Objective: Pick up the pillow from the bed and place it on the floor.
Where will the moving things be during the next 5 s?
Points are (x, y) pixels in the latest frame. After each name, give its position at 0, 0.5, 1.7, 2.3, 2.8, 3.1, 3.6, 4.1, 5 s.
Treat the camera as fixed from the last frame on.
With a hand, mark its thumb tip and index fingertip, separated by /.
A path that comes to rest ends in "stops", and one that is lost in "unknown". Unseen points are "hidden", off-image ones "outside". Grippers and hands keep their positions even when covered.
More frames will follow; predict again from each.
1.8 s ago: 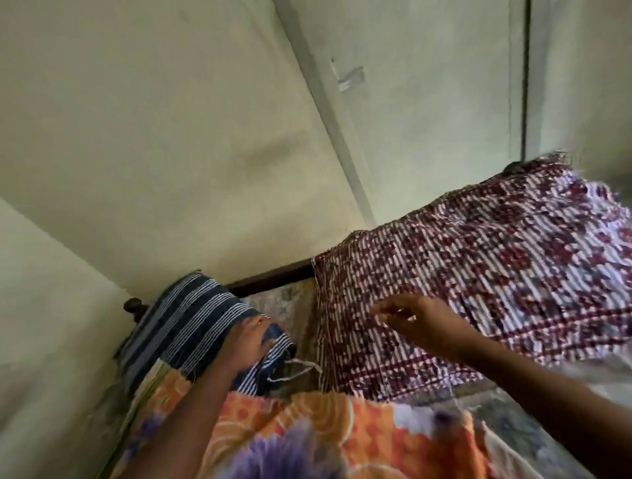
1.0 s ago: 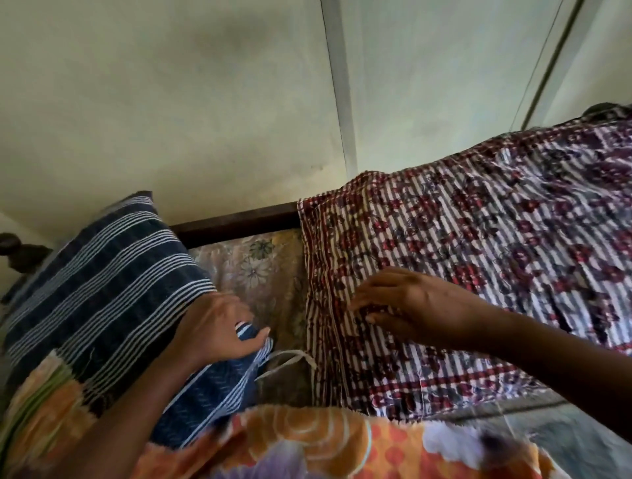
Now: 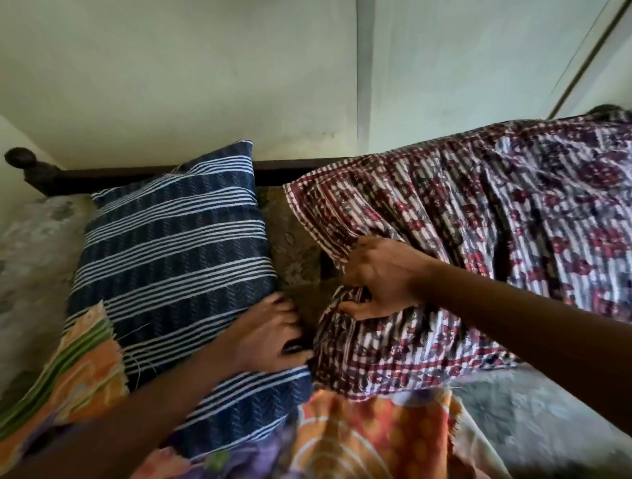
blue striped pillow: (183, 286) (184, 340) hidden hidden hidden hidden hidden hidden hidden
maroon patterned pillow: (474, 247) (503, 252) outside outside hidden hidden hidden hidden hidden
left hand: (314, 351)/(287, 346) (293, 307)/(259, 331) unknown
right hand: (336, 307)/(344, 288) (440, 343)/(464, 352) unknown

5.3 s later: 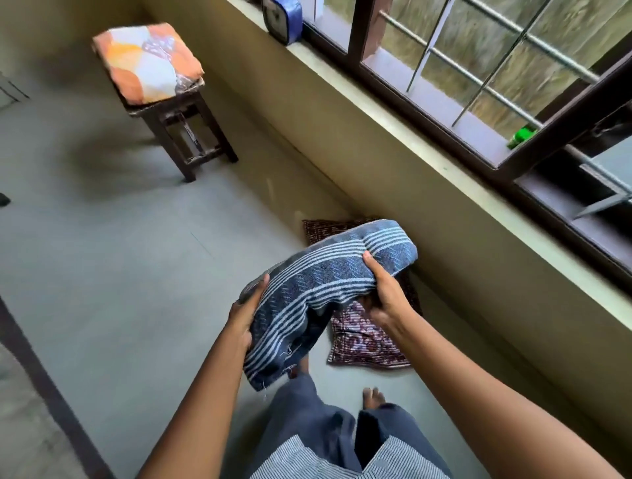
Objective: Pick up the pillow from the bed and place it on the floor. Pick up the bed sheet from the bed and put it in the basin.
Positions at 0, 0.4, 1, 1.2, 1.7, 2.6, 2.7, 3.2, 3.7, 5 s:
blue striped pillow: (316, 286) (376, 278) (389, 314) (386, 308) (381, 304) (396, 313) (395, 308) (393, 308) (330, 332) (330, 332)
left hand: (271, 273)/(271, 285) (333, 274)/(302, 271) (376, 355)/(354, 347) (372, 353)/(354, 350) (341, 324)/(349, 323) (357, 298)/(348, 303) (362, 287)/(353, 289) (354, 318)/(367, 314) (357, 380)/(351, 375) outside
right hand: (361, 252)/(353, 254) (425, 265)/(413, 261) (423, 355)/(422, 355) (431, 365)/(437, 363) (372, 335)/(364, 323) (365, 303)/(358, 292) (364, 294)/(359, 281) (365, 309)/(360, 293) (398, 350)/(385, 342) outside

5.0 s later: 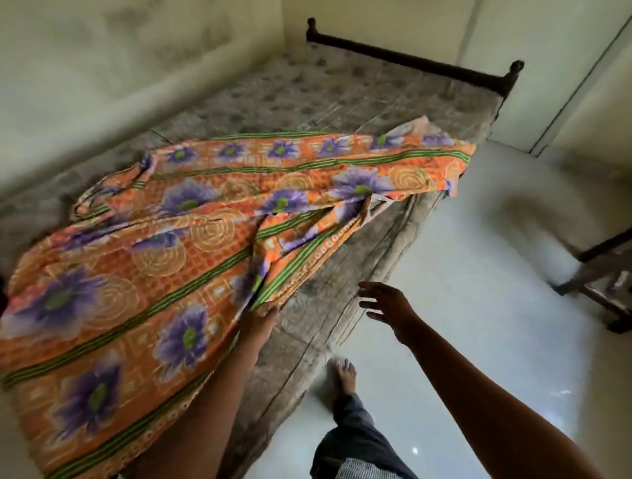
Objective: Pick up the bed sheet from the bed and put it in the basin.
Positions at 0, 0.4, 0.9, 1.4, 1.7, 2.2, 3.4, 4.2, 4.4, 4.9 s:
orange bed sheet with purple flowers: (188, 257) (242, 194) (258, 187) (224, 222) (183, 293) (167, 339) (223, 429) (224, 461) (220, 468) outside
left hand: (281, 304)/(282, 305) (298, 232)/(298, 235) (304, 202)/(300, 211) (324, 250)/(318, 254) (338, 378)/(331, 391) (246, 376)/(232, 375) (310, 388)/(302, 380) outside (210, 474)/(233, 467) outside
right hand: (367, 284)/(357, 279) (357, 214)/(357, 220) (343, 202)/(344, 203) (349, 274)/(348, 276) (327, 345)/(323, 347) (335, 466)/(329, 462) outside outside outside outside

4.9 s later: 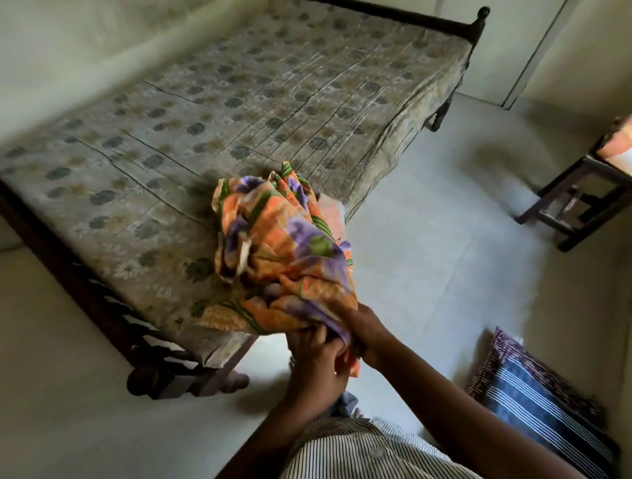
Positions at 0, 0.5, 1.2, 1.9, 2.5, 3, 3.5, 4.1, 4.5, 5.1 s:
orange bed sheet with purple flowers: (281, 257) (298, 272) (324, 275) (139, 467) outside outside outside outside outside outside
left hand: (352, 362)/(353, 348) (323, 252)/(295, 237) (354, 353)/(363, 332) outside/(107, 427) unknown
right hand: (329, 298)/(322, 302) (332, 329)/(339, 325) (340, 286)/(330, 294) (144, 450)/(133, 425) outside outside outside outside outside outside

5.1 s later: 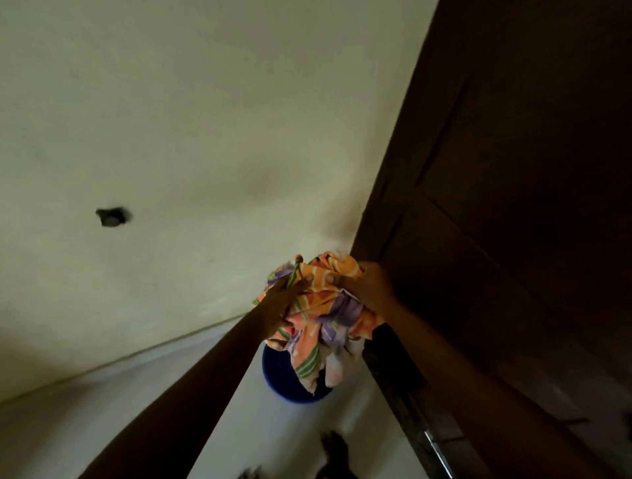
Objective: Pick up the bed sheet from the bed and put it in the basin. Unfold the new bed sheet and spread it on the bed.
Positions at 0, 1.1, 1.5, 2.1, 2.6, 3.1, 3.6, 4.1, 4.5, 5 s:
orange bed sheet with purple flowers: (316, 311) (308, 324) (299, 354) hidden hidden hidden hidden hidden hidden hidden
left hand: (312, 278)/(308, 276) (284, 375)/(279, 378) outside unknown
right hand: (329, 282)/(337, 279) (307, 335)/(310, 336) (249, 403)/(253, 404) outside unknown

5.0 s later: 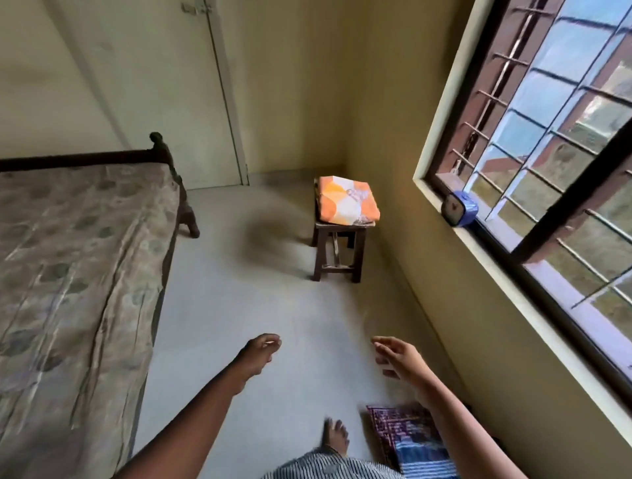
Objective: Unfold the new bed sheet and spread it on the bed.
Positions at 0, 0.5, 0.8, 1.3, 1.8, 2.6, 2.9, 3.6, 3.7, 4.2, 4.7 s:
orange and white leaf-print bed sheet: (347, 201) (347, 201) (347, 201) (347, 197) (325, 172) (171, 150) (112, 165) (68, 172) (70, 180) (90, 205) (104, 223)
left hand: (281, 332)/(283, 330) (292, 214)/(295, 216) (296, 191)/(296, 196) (305, 190)/(304, 194) (307, 157)/(311, 173) (171, 152)/(162, 157) (110, 153)/(101, 157) (21, 164)/(31, 177) (26, 179)/(36, 196) (81, 209)/(80, 212) (87, 224)/(92, 206)
right hand: (374, 337)/(369, 334) (345, 206)/(342, 209) (339, 187)/(337, 191) (344, 188)/(335, 205) (328, 164)/(324, 171) (177, 129)/(170, 125) (130, 156)/(109, 134) (110, 157)/(108, 153) (109, 166)/(105, 165) (122, 193)/(118, 193) (117, 220)/(130, 210)

